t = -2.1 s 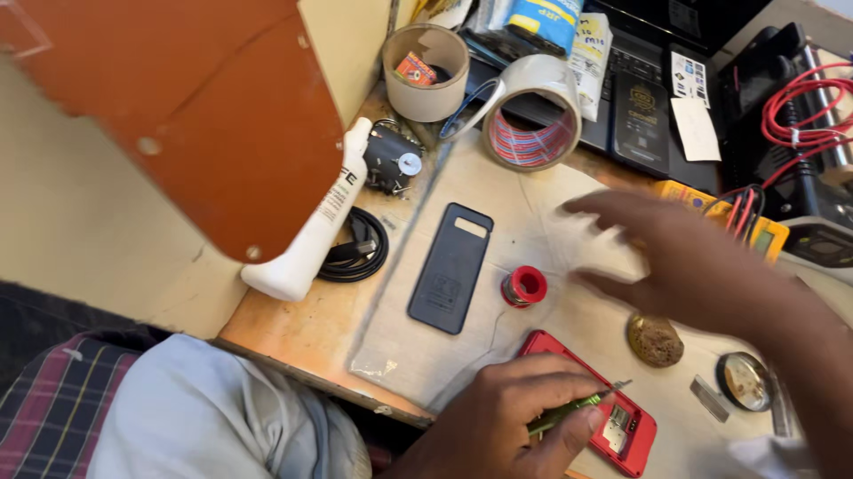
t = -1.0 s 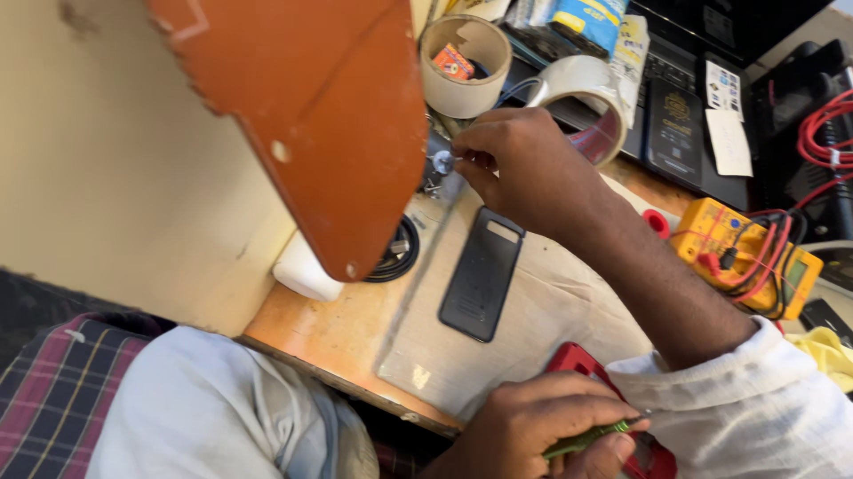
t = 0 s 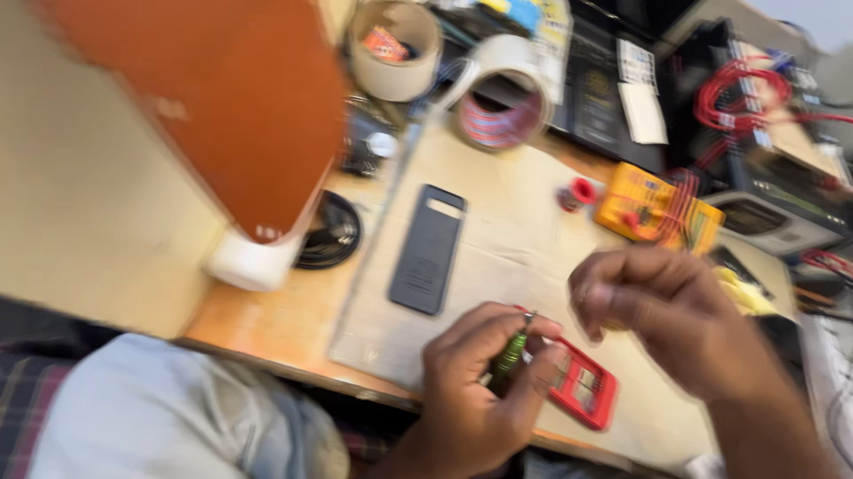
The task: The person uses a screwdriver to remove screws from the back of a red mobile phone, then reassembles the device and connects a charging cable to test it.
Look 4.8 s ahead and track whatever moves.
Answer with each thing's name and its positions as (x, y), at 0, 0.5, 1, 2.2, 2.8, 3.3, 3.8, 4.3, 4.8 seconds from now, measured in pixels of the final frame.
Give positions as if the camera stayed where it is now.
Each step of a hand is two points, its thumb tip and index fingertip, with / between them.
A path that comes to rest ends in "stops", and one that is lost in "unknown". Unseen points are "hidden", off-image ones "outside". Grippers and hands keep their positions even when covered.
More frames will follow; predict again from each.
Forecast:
green precision screwdriver: (510, 357) (631, 426) (572, 433) outside outside outside (814, 478) (783, 474) (776, 473)
tiny silver screw: hidden hidden hidden (681, 458) (676, 451) (675, 435) (678, 456) (664, 460) (668, 457)
left hand: (556, 349)/(549, 333) (631, 424)/(668, 400) (628, 406)/(627, 407) (656, 456)/(665, 444) (657, 456)/(666, 441) (693, 470)/(692, 430) (632, 446)/(651, 376) (623, 455)/(640, 371) (622, 452)/(636, 358)
right hand: (598, 294)/(583, 301) (672, 414)/(636, 388) outside/(606, 438) outside outside outside outside/(848, 426) outside/(794, 428) outside/(777, 436)

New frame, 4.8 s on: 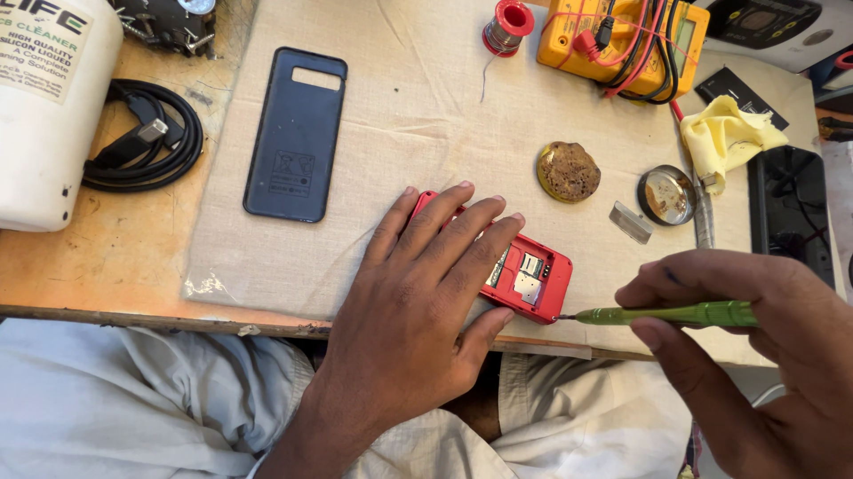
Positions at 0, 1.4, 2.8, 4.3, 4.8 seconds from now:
green precision screwdriver: (669, 315) (573, 334) (582, 329) hidden (171, 21)
red mobile phone: (496, 261) (467, 266) (466, 267) (468, 286) (477, 262)
left hand: (507, 319)/(510, 217) (484, 323)/(476, 196) (476, 327)/(467, 212) (463, 347)/(454, 235) (459, 323)/(464, 222)
right hand: (649, 329)/(673, 275) (591, 358)/(586, 327) (613, 361)/(595, 326) (610, 125)/(621, 111) (192, 9)/outside

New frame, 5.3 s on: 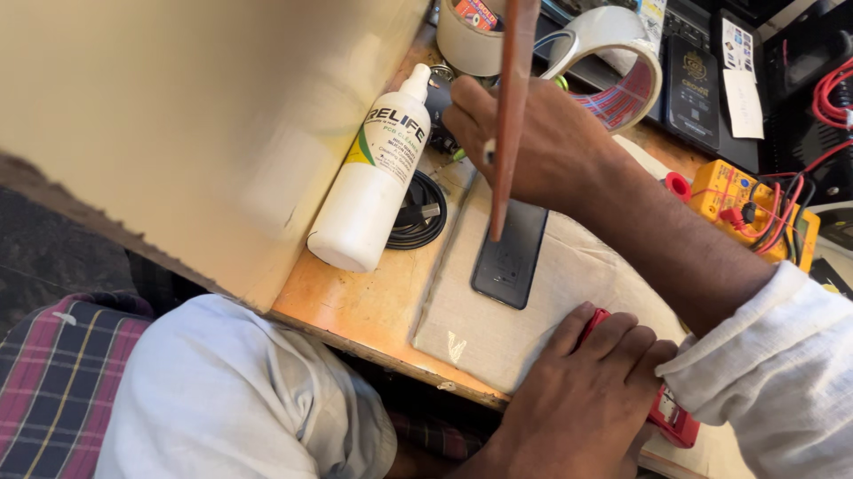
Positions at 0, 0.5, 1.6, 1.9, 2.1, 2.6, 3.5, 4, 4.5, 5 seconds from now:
green precision screwdriver: (460, 153) hidden (818, 253) (794, 441) (786, 465) (727, 473) (698, 416) (748, 419) outside (804, 363)
red mobile phone: (649, 389) (645, 386) (649, 397) (666, 385) (666, 385) (666, 385) (661, 359) (657, 361) (665, 363) (665, 360)
left hand: (632, 439)/(662, 351) (639, 440)/(667, 356) (698, 435)/(675, 328) outside/(834, 474) outside outside/(746, 475) (647, 397)/(673, 298) (647, 398)/(671, 303) (660, 397)/(675, 315) (661, 389)/(677, 312)
right hand: (463, 132)/(467, 121) (512, 146)/(505, 134) (801, 243)/(775, 264) (800, 459)/(761, 426) (788, 468)/(752, 443) (687, 470)/(678, 459) (691, 440)/(675, 399) (733, 435)/(720, 379) outside (766, 359)/outside

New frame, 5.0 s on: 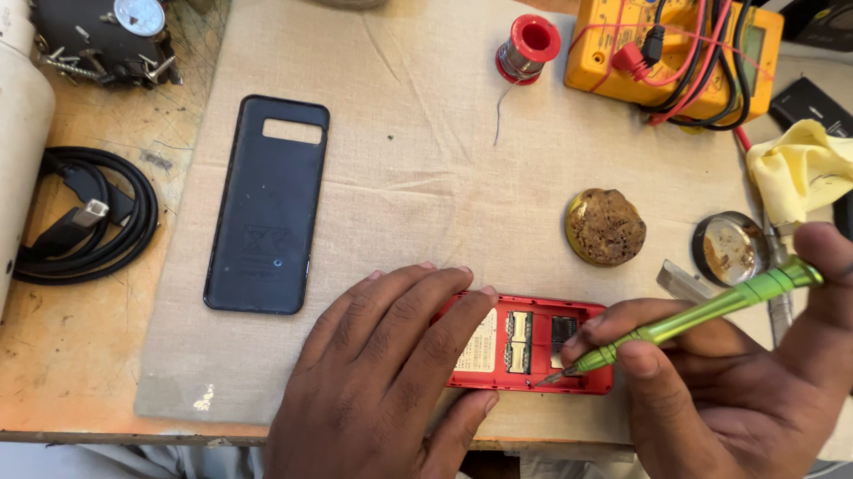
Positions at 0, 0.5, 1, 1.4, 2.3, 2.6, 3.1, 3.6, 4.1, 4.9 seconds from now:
green precision screwdriver: (686, 321) (687, 325) (685, 328) (695, 412) (701, 363) (691, 385) (688, 458) (629, 451) (569, 475) hidden
red mobile phone: (513, 343) (516, 344) (516, 343) (518, 344) (520, 346) (521, 347) (518, 356) (497, 402) (461, 443) (425, 457)
left hand: (486, 402)/(483, 296) (489, 404)/(483, 294) (491, 403)/(482, 290) (492, 406)/(482, 288) (495, 413)/(481, 292) (499, 415)/(483, 294) (491, 424)/(476, 302) (465, 478)/(444, 361) outside/(392, 404) outside/(340, 422)
right hand: (628, 328)/(808, 221) (625, 329)/(797, 229) (626, 336)/(787, 242) (608, 397)/(605, 366) (592, 368)/(655, 306) (592, 373)/(637, 322) (641, 421)/(705, 375) outside/(698, 474) outside outside

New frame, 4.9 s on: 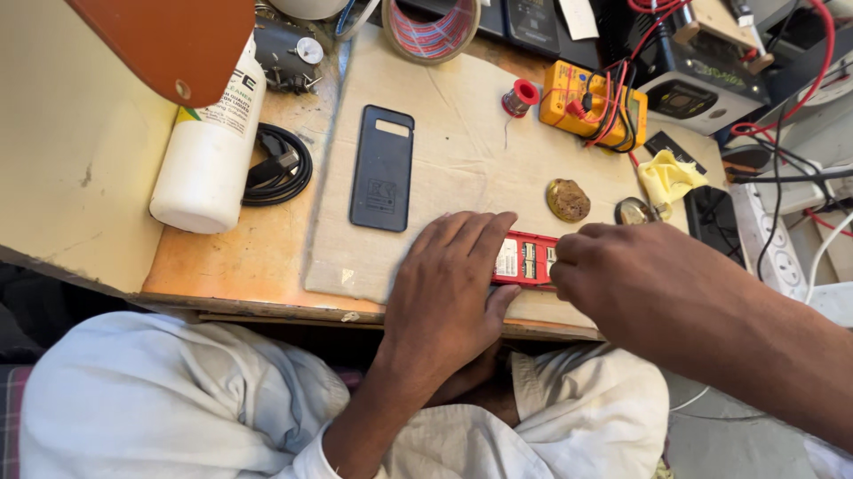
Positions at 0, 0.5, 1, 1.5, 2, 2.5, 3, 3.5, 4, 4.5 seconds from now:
green precision screwdriver: hidden hidden (553, 289) (526, 226) (501, 169) stops
red mobile phone: (524, 259) (519, 261) (522, 269) (533, 263) (549, 253) (528, 222) (537, 224) (546, 226) (532, 220) (552, 217)
left hand: (513, 290)/(506, 212) (511, 295)/(504, 212) (511, 305)/(504, 221) (525, 300)/(518, 217) (546, 286)/(536, 212) (516, 220)/(511, 201) (527, 180)/(519, 166) (525, 223)/(520, 201) (504, 218)/(498, 185) (557, 246)/(549, 233)
right hand: (584, 297)/(575, 287) (584, 309)/(584, 292) (573, 291)/(601, 299) (596, 298)/(602, 295) (520, 181)/(524, 159) (363, 23)/(351, 12) (353, 6)/(349, 3) (357, 32)/(352, 16) (439, 71)/(445, 61) (564, 239)/(586, 216)

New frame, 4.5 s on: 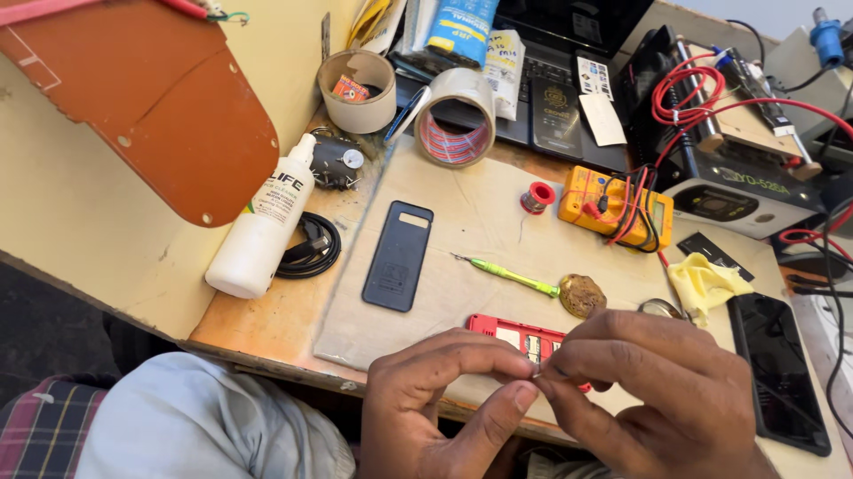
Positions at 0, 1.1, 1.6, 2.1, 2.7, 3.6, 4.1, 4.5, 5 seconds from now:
green precision screwdriver: (508, 274) (533, 259) (555, 316) (655, 383) (653, 376) (663, 380) (666, 382) (665, 386) (674, 382)
tiny silver screw: (536, 374) hidden hidden (531, 328) (533, 330) (537, 333) (541, 337) (541, 345) (547, 352)
left hand: (527, 391)/(522, 372) (496, 330)/(490, 325) (526, 329)/(522, 320) (521, 331)/(517, 322) (525, 336)/(524, 325) (530, 339)/(527, 328) (530, 342)/(528, 329) (532, 352)/(531, 338) (539, 360)/(535, 336)
right hand: (541, 381)/(563, 359) (547, 268)/(545, 255) (560, 341)/(555, 319) (653, 386)/(640, 356) (650, 380)/(641, 355) (662, 384)/(648, 357) (650, 390)/(639, 360) (643, 388)/(635, 365) (658, 387)/(648, 359)

